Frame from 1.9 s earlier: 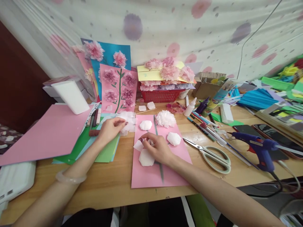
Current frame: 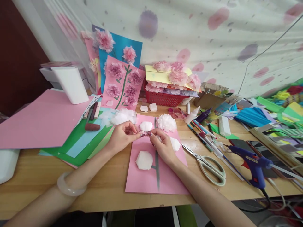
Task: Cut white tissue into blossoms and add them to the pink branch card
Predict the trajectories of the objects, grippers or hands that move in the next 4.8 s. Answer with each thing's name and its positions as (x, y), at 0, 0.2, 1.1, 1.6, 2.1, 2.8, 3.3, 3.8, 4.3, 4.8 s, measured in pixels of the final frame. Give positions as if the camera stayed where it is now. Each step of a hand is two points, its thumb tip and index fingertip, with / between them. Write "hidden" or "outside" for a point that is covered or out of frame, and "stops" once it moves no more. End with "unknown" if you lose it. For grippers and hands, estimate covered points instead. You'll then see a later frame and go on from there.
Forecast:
small stack of white tissue pieces: (146, 134) (144, 135) (144, 140) (145, 135) (147, 136) stops
thin white tissue layer: hidden hidden hidden hidden hidden hidden (142, 130) (123, 120) hidden hidden
left hand: (144, 134)/(135, 133) (145, 136)/(137, 133) (147, 146)/(142, 139) (140, 135)/(143, 134) (142, 135)/(145, 135) (145, 137)/(145, 133) (140, 129)/(137, 129) (121, 117)/(117, 112) (147, 139)/(149, 133) (146, 138)/(148, 132)
right hand: (150, 132)/(148, 137) (147, 136)/(145, 140) (146, 144)/(147, 149) (148, 140)/(145, 142) (151, 141)/(146, 141) (151, 138)/(153, 143) (151, 140)/(153, 145) (150, 137)/(154, 144) (152, 137)/(148, 140) (151, 136)/(150, 140)

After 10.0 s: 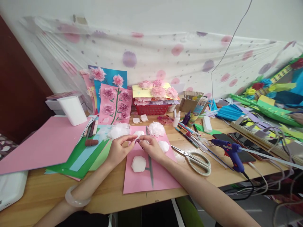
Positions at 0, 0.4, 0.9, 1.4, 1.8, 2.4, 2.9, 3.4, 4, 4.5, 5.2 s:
left hand: (134, 142)/(136, 137) (135, 140)/(134, 139) (130, 134)/(127, 136) (132, 138)/(128, 134) (133, 139)/(129, 134) (133, 137)/(128, 131) (137, 143)/(136, 136) (130, 135)/(130, 136) (141, 146)/(142, 137) (134, 140)/(136, 140) (133, 141)/(137, 137)
right hand: (138, 141)/(137, 144) (138, 141)/(136, 144) (139, 143)/(136, 144) (139, 143)/(137, 145) (140, 141)/(140, 145) (138, 140)/(140, 145) (138, 139)/(141, 145) (138, 137)/(141, 145) (141, 135)/(144, 143) (143, 134)/(138, 142) (141, 137)/(139, 141)

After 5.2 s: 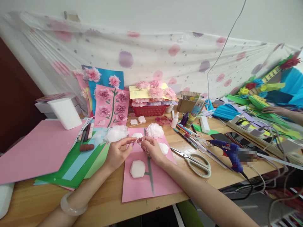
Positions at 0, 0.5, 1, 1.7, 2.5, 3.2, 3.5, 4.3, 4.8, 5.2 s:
small stack of white tissue pieces: (139, 140) (137, 140) (136, 140) (137, 141) (140, 140) (143, 145) (143, 145) (142, 145) (138, 149) (140, 149)
thin white tissue layer: hidden hidden hidden (130, 137) (122, 133) hidden hidden hidden hidden hidden
left hand: (132, 144)/(136, 140) (132, 144)/(135, 140) (132, 143)/(136, 140) (127, 137)/(125, 135) (127, 136)/(124, 134) (140, 150)/(142, 147) (137, 147)/(138, 149) (135, 147)/(136, 143) (133, 141)/(129, 135) (129, 137)/(127, 134)
right hand: (140, 140)/(138, 144) (137, 143)/(135, 142) (138, 142)/(136, 145) (139, 145)/(138, 146) (139, 141)/(137, 143) (145, 133)/(140, 136) (142, 136)/(138, 137) (141, 137)/(138, 137) (137, 145)/(137, 141) (139, 149)/(135, 142)

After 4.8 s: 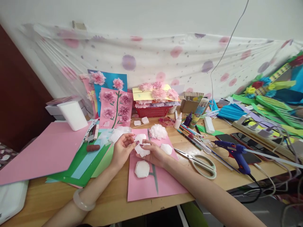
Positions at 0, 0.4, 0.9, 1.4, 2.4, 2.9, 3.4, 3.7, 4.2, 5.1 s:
small stack of white tissue pieces: (143, 149) (144, 150) (141, 146) (141, 145) (141, 142) (143, 143) stops
left hand: (137, 142)/(133, 136) (133, 137)/(131, 135) (136, 145)/(137, 141) (92, 137)/(93, 125) (138, 146)/(139, 138) (138, 144)/(137, 145) (137, 145)/(134, 147) (137, 146)/(134, 147) (140, 143)/(137, 144) (139, 145)/(141, 142)
right hand: (141, 146)/(141, 141) (143, 149)/(139, 142) (142, 145)/(146, 147) (142, 145)/(147, 146) (143, 143)/(145, 145) (145, 143)/(143, 145) (143, 143)/(146, 149) (142, 145)/(143, 147) (145, 141)/(144, 144) (144, 146)/(142, 147)

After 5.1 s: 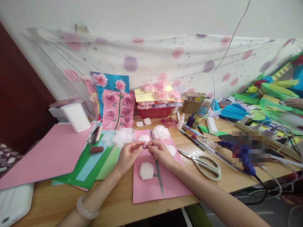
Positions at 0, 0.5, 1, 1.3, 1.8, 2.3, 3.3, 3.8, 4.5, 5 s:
thin white tissue layer: hidden hidden hidden hidden hidden hidden hidden (141, 143) (129, 136) hidden
left hand: (143, 146)/(145, 144) (144, 149)/(144, 146) (144, 152)/(145, 147) (139, 149)/(140, 150) (141, 151)/(139, 152) (143, 151)/(139, 153) (141, 150)/(143, 147) (137, 145)/(137, 144) (128, 136)/(130, 132) (142, 150)/(146, 146)

